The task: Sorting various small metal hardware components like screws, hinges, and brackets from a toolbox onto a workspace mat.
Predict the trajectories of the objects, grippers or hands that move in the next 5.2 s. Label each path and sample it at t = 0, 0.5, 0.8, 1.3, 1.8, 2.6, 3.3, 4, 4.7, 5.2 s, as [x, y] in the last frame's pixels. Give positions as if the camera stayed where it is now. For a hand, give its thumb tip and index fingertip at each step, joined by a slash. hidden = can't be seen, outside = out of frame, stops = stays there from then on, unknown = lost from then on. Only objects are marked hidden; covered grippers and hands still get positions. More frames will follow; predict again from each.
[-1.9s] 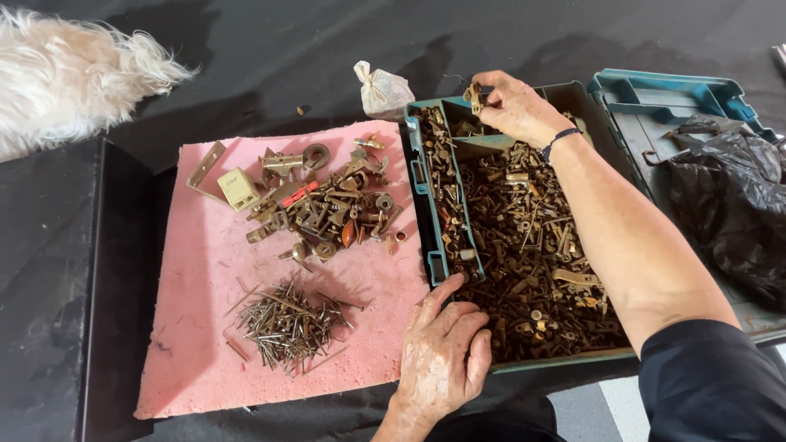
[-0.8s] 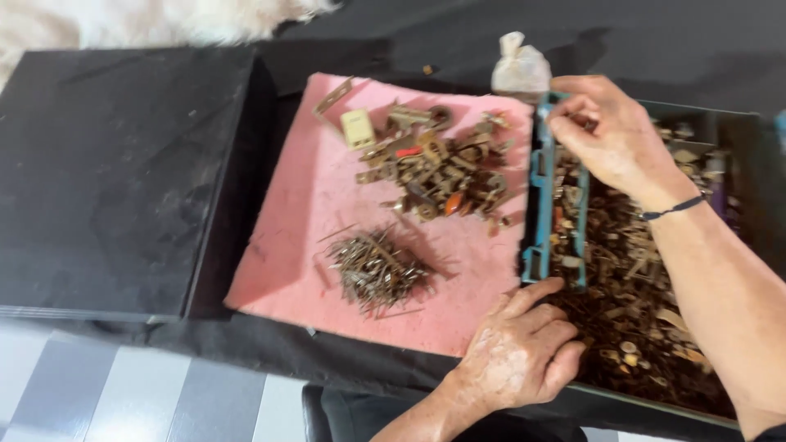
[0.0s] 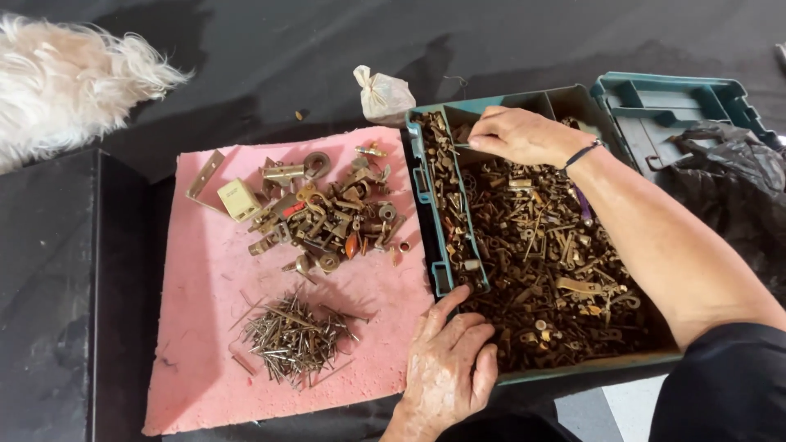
square metal catch plate: hidden hidden hidden [442, 118] [290, 232] stops
rounded brass plate: hidden hidden hidden hidden hidden hidden [524, 68] [339, 218] stops
right hand: [470, 144]/[471, 151] [471, 131]/[462, 121] [472, 136]/[465, 132] [443, 113]/[440, 107] [298, 194]/[285, 169] [504, 119]/[514, 119] [521, 82]/[513, 69] [372, 206]/[352, 181] [463, 130]/[461, 130] [471, 137]/[471, 132]

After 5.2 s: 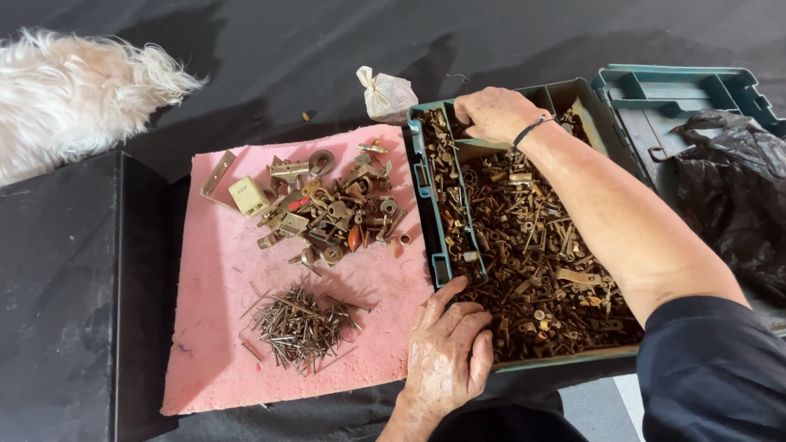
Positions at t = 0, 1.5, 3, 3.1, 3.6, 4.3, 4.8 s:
shiny silver bracket: hidden hidden [411, 161] [372, 189] [285, 198] [282, 215] [282, 215]
right hand: [469, 131]/[469, 126] [469, 152]/[471, 142] [412, 157]/[400, 149] [370, 187]/[357, 182] [290, 207]/[275, 196] [506, 123]/[500, 109] [430, 170]/[423, 155]

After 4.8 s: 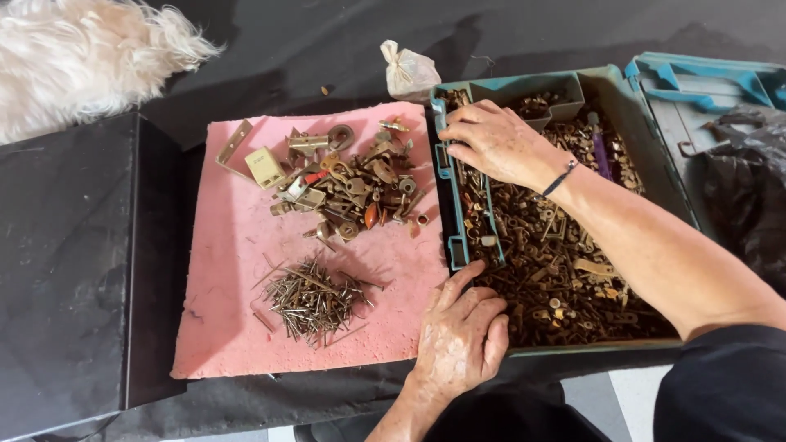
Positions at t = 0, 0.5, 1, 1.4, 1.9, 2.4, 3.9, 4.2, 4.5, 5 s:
thin rusty metal piece: hidden [461, 161] [488, 155] [467, 186] hidden hidden hidden hidden hidden hidden
small curved brass fitting: hidden hidden hidden hidden hidden hidden hidden [518, 93] [484, 120] [390, 190]
left hand: [503, 313]/[504, 306] [501, 313]/[503, 307] [502, 312]/[504, 307] [501, 311]/[501, 309] [505, 312]/[506, 308] [508, 315]/[509, 309] [453, 308]/[479, 304] [493, 306]/[500, 306] [506, 295]/[505, 288] [496, 310]/[494, 308]
right hand: [451, 151]/[444, 136] [471, 160]/[458, 149] [494, 158]/[492, 151] [480, 203]/[466, 180] [429, 173]/[432, 172] [503, 134]/[503, 123] [537, 99]/[537, 103] [526, 90]/[523, 96] [501, 110]/[490, 119] [410, 194]/[399, 194]

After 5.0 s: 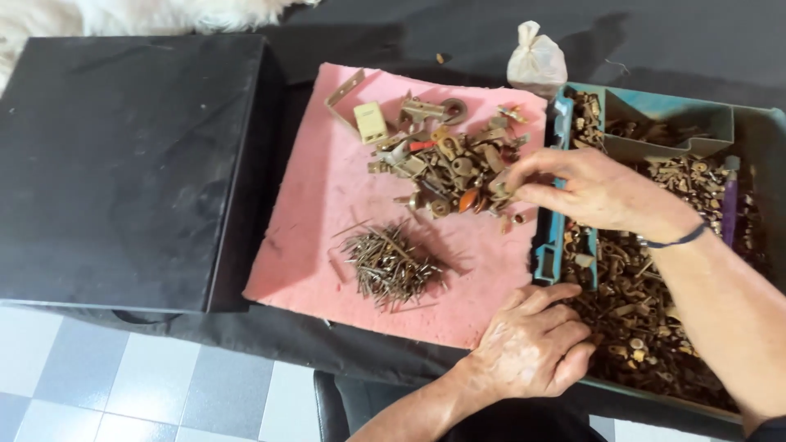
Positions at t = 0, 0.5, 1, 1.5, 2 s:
left hand: [591, 341]/[583, 336] [583, 343]/[579, 342] [596, 343]/[596, 333] [599, 342]/[600, 333] [590, 332]/[601, 315]
right hand: [523, 195]/[508, 191] [595, 190]/[588, 169] [785, 302]/[783, 276] [703, 342]/[705, 319] [719, 339]/[710, 309]

